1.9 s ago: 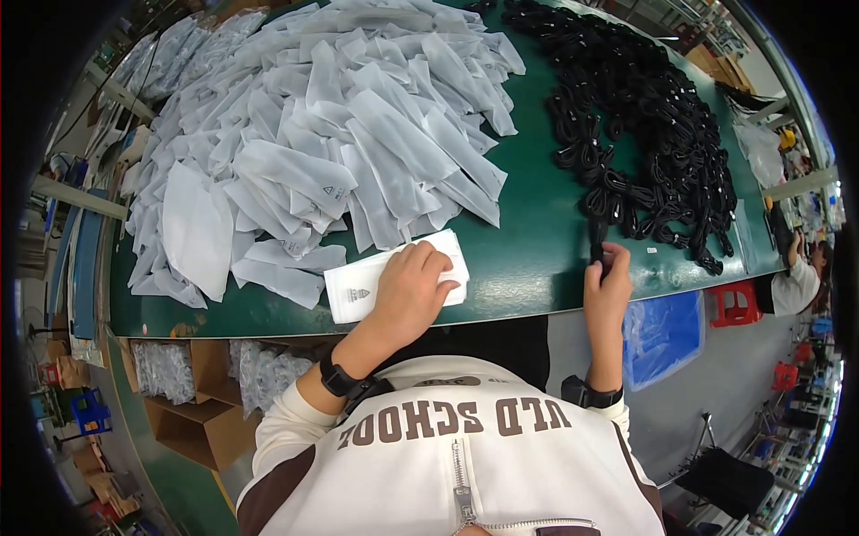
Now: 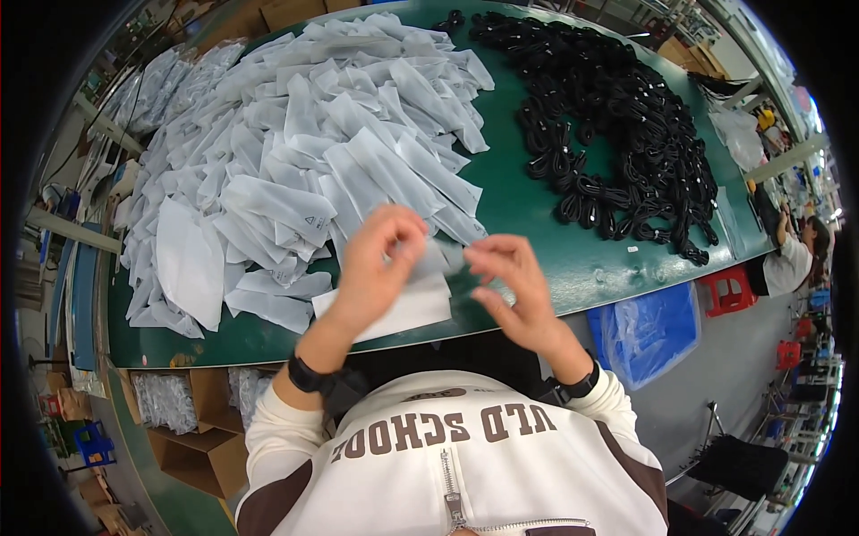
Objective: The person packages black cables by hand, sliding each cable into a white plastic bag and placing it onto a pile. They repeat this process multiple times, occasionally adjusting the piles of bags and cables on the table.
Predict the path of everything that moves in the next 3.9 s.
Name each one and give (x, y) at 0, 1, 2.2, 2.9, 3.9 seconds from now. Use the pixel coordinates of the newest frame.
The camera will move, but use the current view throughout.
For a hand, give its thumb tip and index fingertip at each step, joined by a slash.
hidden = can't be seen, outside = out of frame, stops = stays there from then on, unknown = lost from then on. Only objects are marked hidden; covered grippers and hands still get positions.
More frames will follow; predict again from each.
coiled black cable: (570, 205) (483, 289) (450, 260) hidden hidden
coiled black cable: (589, 210) (589, 210) (589, 210) (572, 218) (474, 299)
white plastic bag: (416, 261) (408, 165) stops
white plastic bag: (403, 304) (383, 301) (426, 268) (340, 180) (340, 180)
white plastic bag: hidden hidden (403, 309) (380, 297) (379, 301)
left hand: (420, 241)/(417, 240) (426, 293)/(419, 288) (436, 254)/(432, 253) (435, 301)/(433, 293) (420, 289)/(418, 286)
right hand: (485, 283)/(471, 259) (497, 298)/(491, 278) (477, 280)/(478, 249) (574, 229)/(581, 225) (507, 316)/(501, 303)

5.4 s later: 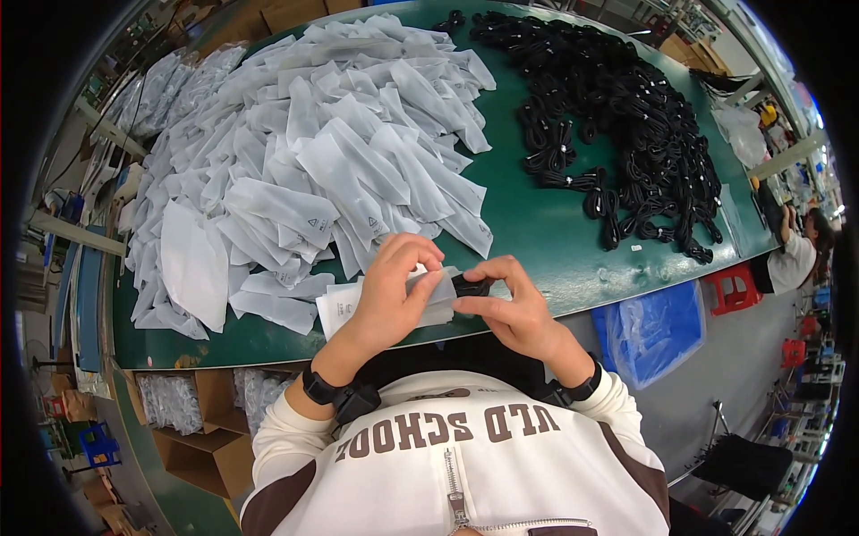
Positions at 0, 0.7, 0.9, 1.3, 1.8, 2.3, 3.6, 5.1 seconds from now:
coiled black cable: (566, 181) (573, 195) (564, 210) (486, 277) (472, 308) (467, 275) hidden hidden
coiled black cable: (595, 197) (595, 197) (595, 197) (595, 197) (595, 197) (595, 197) (493, 273) hidden
white plastic bag: (403, 295) (369, 136) (369, 136) (369, 136) (369, 136) (369, 136) hidden hidden
white plastic bag: hidden (381, 300) (383, 299) (382, 301) (385, 303) (412, 281) (355, 154) hidden
white plastic bag: hidden hidden hidden hidden hidden (405, 313) (380, 299) (356, 151)
left hand: (438, 274)/(432, 272) (429, 292)/(425, 282) (436, 298)/(431, 292) (426, 295)/(422, 293) (442, 303)/(440, 301) (434, 260)/(425, 258) (435, 296)/(430, 292) (318, 144)/(314, 134)
right hand: (482, 302)/(461, 295) (555, 197)/(566, 196) (563, 218)/(574, 219) (513, 288)/(503, 274) (480, 305)/(470, 294) (483, 293)/(468, 277) (528, 274)/(518, 270) (605, 226)/(619, 209)

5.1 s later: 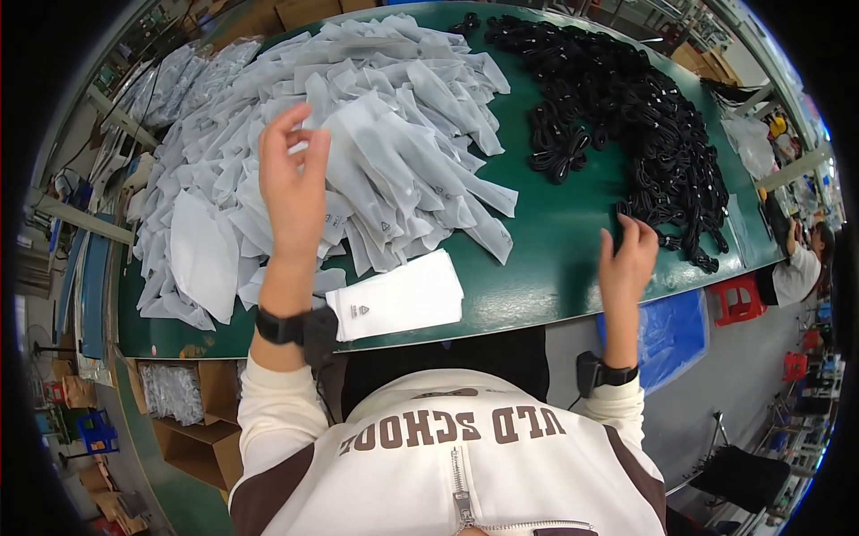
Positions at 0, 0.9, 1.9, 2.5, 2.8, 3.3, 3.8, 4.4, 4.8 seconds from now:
coiled black cable: (624, 221) (492, 305) (446, 241) hidden hidden hidden hidden hidden hidden
coiled black cable: hidden (560, 159) (560, 159) (575, 162) (580, 214) (538, 253) (477, 307) (471, 271) hidden
white plastic bag: (396, 296) (391, 299) (424, 252) (405, 163) (405, 163) (405, 163) (405, 163) (405, 163) hidden
white plastic bag: hidden hidden (412, 302) (389, 297) (390, 298) (388, 298) (392, 303) (428, 272) (387, 156)
left hand: (334, 140)/(330, 130) (435, 293)/(433, 291) (428, 234)/(426, 234) (452, 312)/(448, 294) (444, 302)/(439, 296) (442, 297)/(438, 292) (447, 302)/(443, 299) (458, 269)/(452, 262) (371, 160)/(349, 124)
right hand: (614, 231)/(628, 215) (531, 318)/(516, 302) (482, 270)/(477, 243) (569, 206)/(560, 189) (582, 227)/(591, 202) (551, 268)/(548, 239) (495, 310)/(481, 296) (492, 279)/(491, 262) (490, 244)/(508, 186)

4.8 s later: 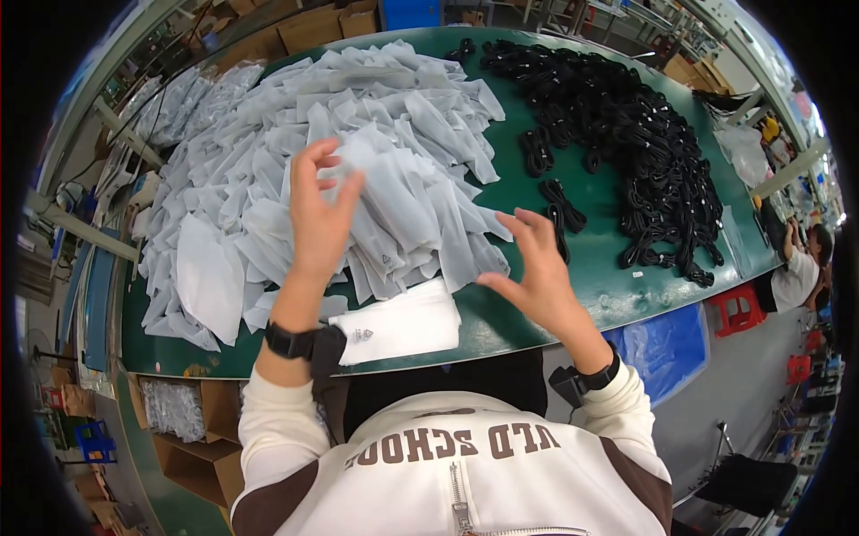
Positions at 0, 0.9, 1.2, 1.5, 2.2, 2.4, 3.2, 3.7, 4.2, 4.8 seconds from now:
coiled black cable: (536, 151) (543, 140) (539, 160) (555, 168) (513, 262) (498, 291) (489, 316) (484, 331) (392, 271) hidden
coiled black cable: (557, 232) (557, 232) (557, 232) (557, 232) (557, 232) (557, 232) (557, 232) (557, 232) (557, 232) (545, 266)
white plastic bag: (396, 323) (396, 323) (396, 323) (396, 323) (393, 320) (392, 320) (393, 323) (397, 327) (395, 266) (326, 204)
left hand: (374, 191)/(352, 155) (417, 235)/(438, 173) (412, 251)/(431, 183) (359, 257)/(360, 188) (442, 335)/(440, 315) (449, 330)/(445, 320) (438, 320)/(436, 316) (448, 330)/(448, 328) (365, 234)/(370, 230) (451, 328)/(449, 319)
right hand: (489, 271)/(505, 215) (517, 173)/(522, 144) (539, 192)/(537, 175) (561, 189)/(562, 176) (528, 269)/(517, 264) (513, 300)/(503, 292) (506, 327)/(506, 305) (489, 340)/(486, 319) (496, 285)/(501, 253) (561, 286)/(559, 268)

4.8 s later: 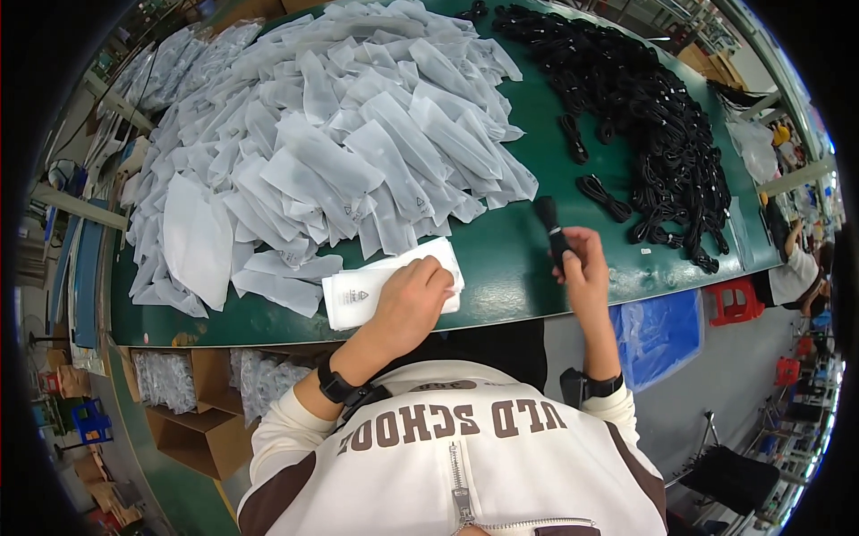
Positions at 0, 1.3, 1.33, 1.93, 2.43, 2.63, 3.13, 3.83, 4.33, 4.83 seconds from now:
coiled black cable: (554, 233) (400, 242) (386, 219) hidden hidden hidden hidden hidden hidden hidden
coiled black cable: (605, 198) (605, 198) (605, 198) (531, 240) (482, 298) (483, 304) (474, 280) (481, 276) (482, 272) (456, 234)
white plastic bag: (391, 285) (400, 242) (386, 214) (369, 175) stops
white plastic bag: hidden (395, 293) (395, 293) (389, 286) (389, 289) (389, 291) (397, 269) (395, 268) (408, 275) (431, 243)
left hand: (452, 292)/(450, 283) (381, 216)/(380, 210) (356, 191)/(357, 185) (443, 285)/(442, 280) (446, 291)/(443, 286) (450, 296)/(450, 292) (422, 259)/(416, 257) (440, 273)/(435, 268) (449, 266)/(444, 264) (452, 207)/(459, 212)
right hand: (568, 256)/(566, 236) (503, 266)/(491, 239) (516, 251)/(507, 223) (556, 251)/(547, 237) (508, 297)/(493, 282) (491, 299)/(482, 284) (502, 298)/(484, 292) (507, 294)/(489, 284) (483, 282)/(489, 255) (463, 252)/(469, 229)

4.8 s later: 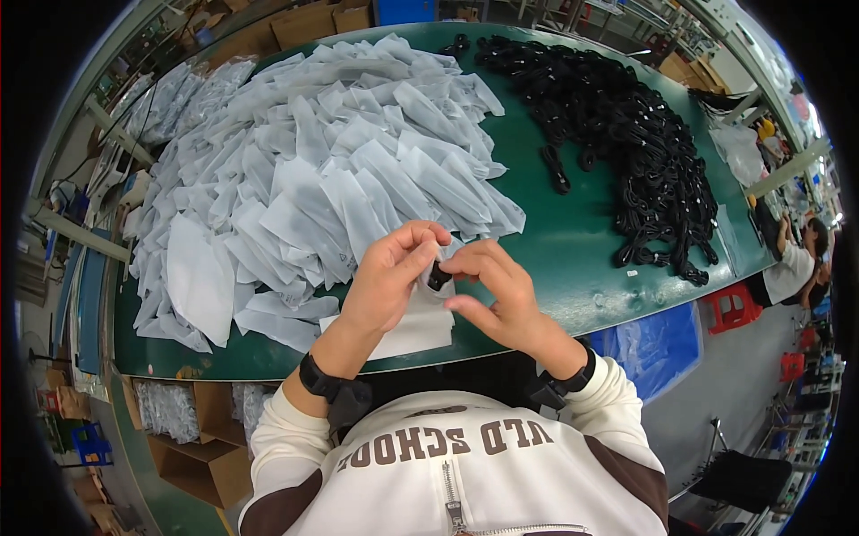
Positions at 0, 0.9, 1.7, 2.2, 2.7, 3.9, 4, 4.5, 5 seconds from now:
coiled black cable: (554, 169) (550, 168) (542, 237) (537, 258) (537, 259) (516, 323) (512, 327) (508, 308) hidden
white plastic bag: (419, 281) (370, 240) (402, 268) (411, 241) (417, 246) (417, 246) (417, 246) hidden hidden
white plastic bag: (400, 331) (388, 322) (430, 312) (437, 314) (437, 314) (425, 315) (426, 315) (447, 303) (404, 168)
stack of flat white bags: (389, 328) (388, 324) (431, 314) stops
left hand: (435, 249)/(443, 253) (408, 358)/(408, 302) (452, 345)/(450, 293) (443, 276)/(422, 267) (442, 293)/(425, 284) (463, 315)/(464, 310) (465, 315)/(466, 310) (478, 293)/(474, 290) (397, 220)/(393, 195)
right hand: (448, 290)/(452, 269) (544, 188)/(552, 175) (553, 247)/(552, 233) (544, 268)/(548, 250) (542, 269)/(548, 250) (523, 339)/(524, 315) (521, 341)/(521, 318) (501, 326)/(499, 297) (644, 234)/(663, 225)

